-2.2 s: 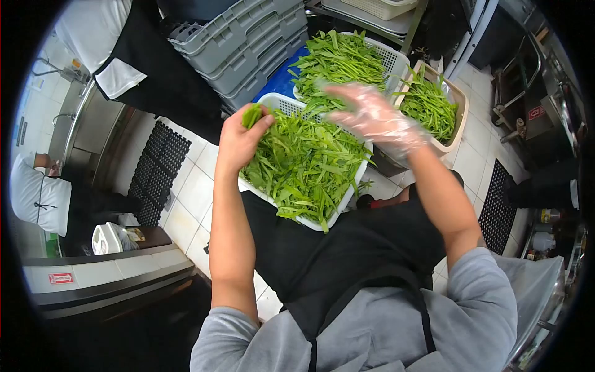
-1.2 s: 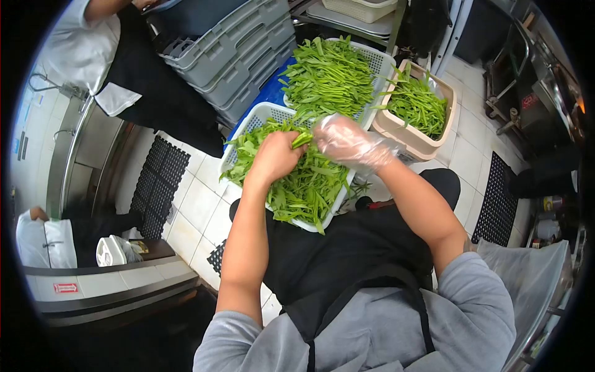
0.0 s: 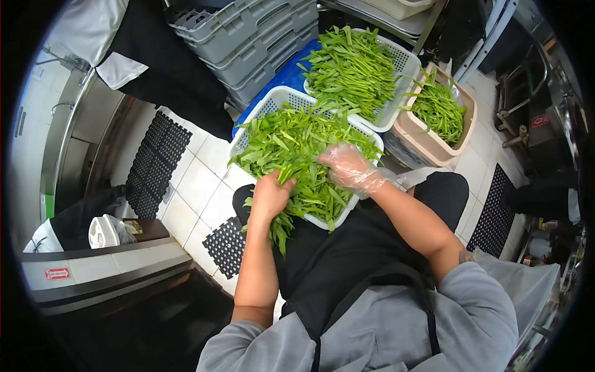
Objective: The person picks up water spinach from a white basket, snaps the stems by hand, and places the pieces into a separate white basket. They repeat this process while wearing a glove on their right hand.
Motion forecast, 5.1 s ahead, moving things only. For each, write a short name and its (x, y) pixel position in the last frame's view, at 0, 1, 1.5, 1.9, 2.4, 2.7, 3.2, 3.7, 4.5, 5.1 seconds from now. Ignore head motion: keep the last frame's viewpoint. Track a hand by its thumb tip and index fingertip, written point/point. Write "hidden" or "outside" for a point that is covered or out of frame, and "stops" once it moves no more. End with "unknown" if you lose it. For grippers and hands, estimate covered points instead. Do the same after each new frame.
bunch of water spinach: (277, 200) (283, 140) (283, 150) (279, 156) (271, 161) (279, 164) (280, 179) (268, 172) (253, 181) (280, 155)
left hand: (293, 182)/(286, 175) (312, 138)/(306, 130) (286, 123)/(277, 118) (305, 150)/(300, 137) (301, 144)/(296, 135) (311, 153)/(305, 146) (311, 162)/(302, 154) (228, 139)/(234, 127) (231, 154)/(237, 157) (284, 127)/(283, 124)
right hand: (334, 170)/(324, 162) (346, 171)/(339, 157) (347, 109)/(338, 105) (349, 103)/(338, 92) (344, 136)/(332, 137) (342, 150)/(328, 142) (338, 148)/(340, 146) (391, 95)/(376, 98) (365, 123)/(363, 119) (317, 128)/(316, 128)

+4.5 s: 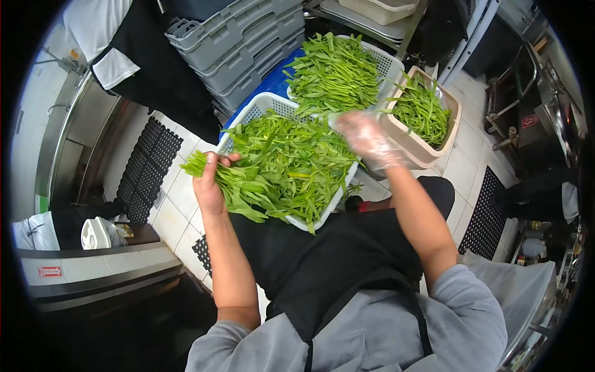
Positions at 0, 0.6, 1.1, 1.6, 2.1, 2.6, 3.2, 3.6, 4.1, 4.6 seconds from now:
bunch of water spinach: (232, 181) (263, 156) (271, 143) (266, 148) (235, 175) (241, 138) (300, 30) (334, 73) (330, 77) (330, 77)
left hand: (211, 155)/(217, 158) (262, 130)/(263, 128) (282, 119)/(279, 119) (298, 136)/(290, 134) (215, 146)/(221, 142) (220, 96)/(224, 95) (332, 41)/(340, 24) (355, 90)/(353, 66) (345, 66)/(333, 53) (346, 71)/(336, 57)
right hand: (341, 125)/(340, 121) (294, 131)/(294, 131) (320, 121)/(313, 105) (315, 131)/(316, 126) (438, 88)/(437, 87) (365, 180)/(359, 171) (368, 178)/(365, 178) (373, 168)/(371, 172) (369, 169)/(367, 171) (351, 138)/(355, 123)

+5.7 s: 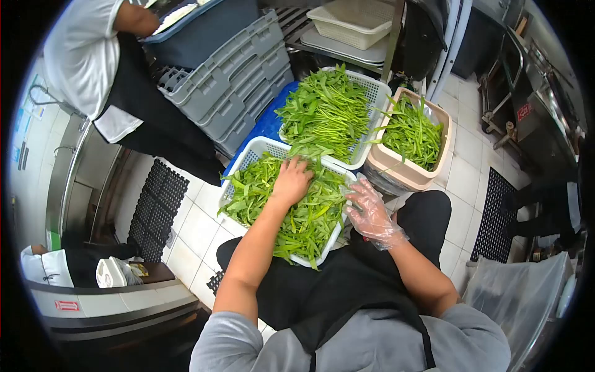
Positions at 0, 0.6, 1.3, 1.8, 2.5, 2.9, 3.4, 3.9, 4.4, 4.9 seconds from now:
loose heap of water spinach: (293, 206) (293, 206) (293, 206) (293, 206) (293, 206) (293, 206) (288, 207) (288, 207) (282, 201) (277, 198)
left hand: (307, 180)/(310, 175) (277, 206)/(276, 198) (250, 184)/(233, 172) (267, 190)/(253, 172) (268, 211)/(271, 207) (240, 176)/(228, 167) (270, 190)/(255, 183) (275, 188)/(264, 175) (260, 174)/(254, 157) (285, 196)/(276, 180)
right hand: (347, 210)/(348, 198) (314, 161)/(296, 154) (280, 198)/(274, 188) (307, 213)/(306, 194) (313, 182)/(316, 169) (312, 218)/(312, 198) (314, 216)/(314, 195) (316, 214)/(317, 198) (314, 205)/(312, 194) (301, 200)/(299, 185)

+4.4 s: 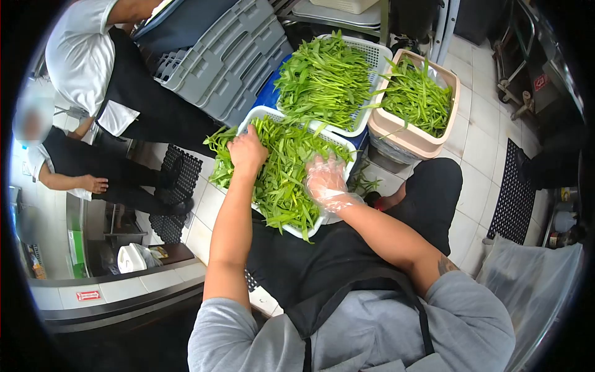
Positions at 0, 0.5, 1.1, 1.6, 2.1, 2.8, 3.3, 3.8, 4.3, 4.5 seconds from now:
loose heap of water spinach: (277, 173) (273, 170) (266, 173) (283, 184) stops
left hand: (257, 147)/(250, 131) (282, 167)/(274, 152) (270, 193)/(250, 180) (308, 214)/(293, 190) (245, 190)/(228, 176) (280, 175)/(260, 158) (245, 172)/(228, 160) (220, 162)/(229, 157) (217, 159)/(226, 151) (214, 156)/(222, 148)
right hand: (312, 175)/(311, 164) (300, 171)/(297, 155) (313, 180)/(318, 175) (306, 145)/(309, 142) (286, 143)/(285, 138) (293, 138)/(288, 137) (264, 153)/(245, 149) (293, 171)/(292, 160) (289, 180)/(292, 166) (299, 170)/(297, 156)

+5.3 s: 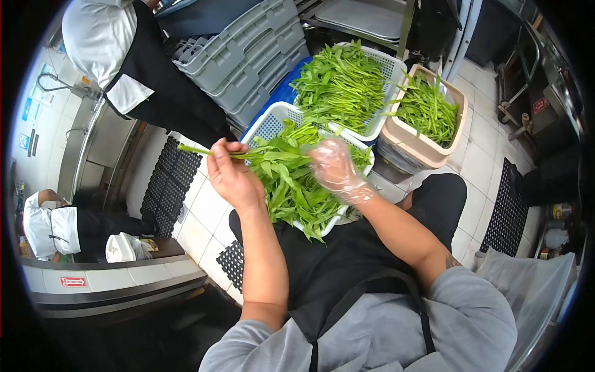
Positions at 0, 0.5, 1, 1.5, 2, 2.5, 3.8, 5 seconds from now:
small bunch of water spinach stalks: (249, 155) (208, 151) (293, 164) (293, 194) (271, 180) (283, 198) (262, 169) (241, 165)
left hand: (214, 149)/(222, 141) (173, 143)/(183, 131) (334, 155)/(332, 147) (317, 185)/(310, 181) (289, 167)/(287, 158) (299, 195)/(298, 185) (268, 152)/(270, 147) (258, 159)/(263, 146)
right hand: (316, 164)/(311, 155) (322, 181)/(322, 159) (350, 155)/(340, 142) (397, 139)/(398, 138) (337, 160)/(335, 149) (314, 122)/(304, 118) (420, 97)/(423, 97) (313, 158)/(313, 130)

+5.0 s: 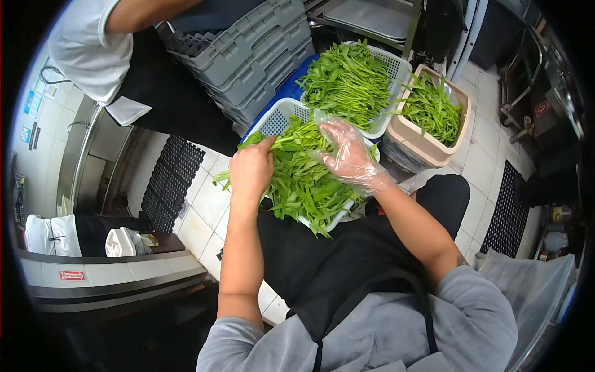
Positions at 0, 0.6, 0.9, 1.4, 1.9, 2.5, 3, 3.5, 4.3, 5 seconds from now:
small bunch of water spinach stalks: (249, 158) (268, 155) (279, 155) (270, 189) (250, 207) (277, 172) (284, 156) (266, 178) (282, 200) (307, 180)
left hand: (267, 152)/(271, 140) (297, 142)/(305, 125) (306, 147)/(308, 142) (283, 164)/(281, 158) (257, 180)/(253, 173) (295, 162)/(297, 147) (303, 149)/(305, 131) (265, 159)/(266, 149) (291, 177)/(291, 167) (323, 176)/(324, 169)
right hand: (321, 153)/(322, 125) (313, 140)/(309, 129) (326, 144)/(324, 140) (378, 126)/(372, 124) (415, 100)/(420, 83) (313, 154)/(309, 147) (327, 146)/(320, 138) (374, 119)/(372, 115) (355, 161)/(356, 158) (352, 168)/(347, 161)

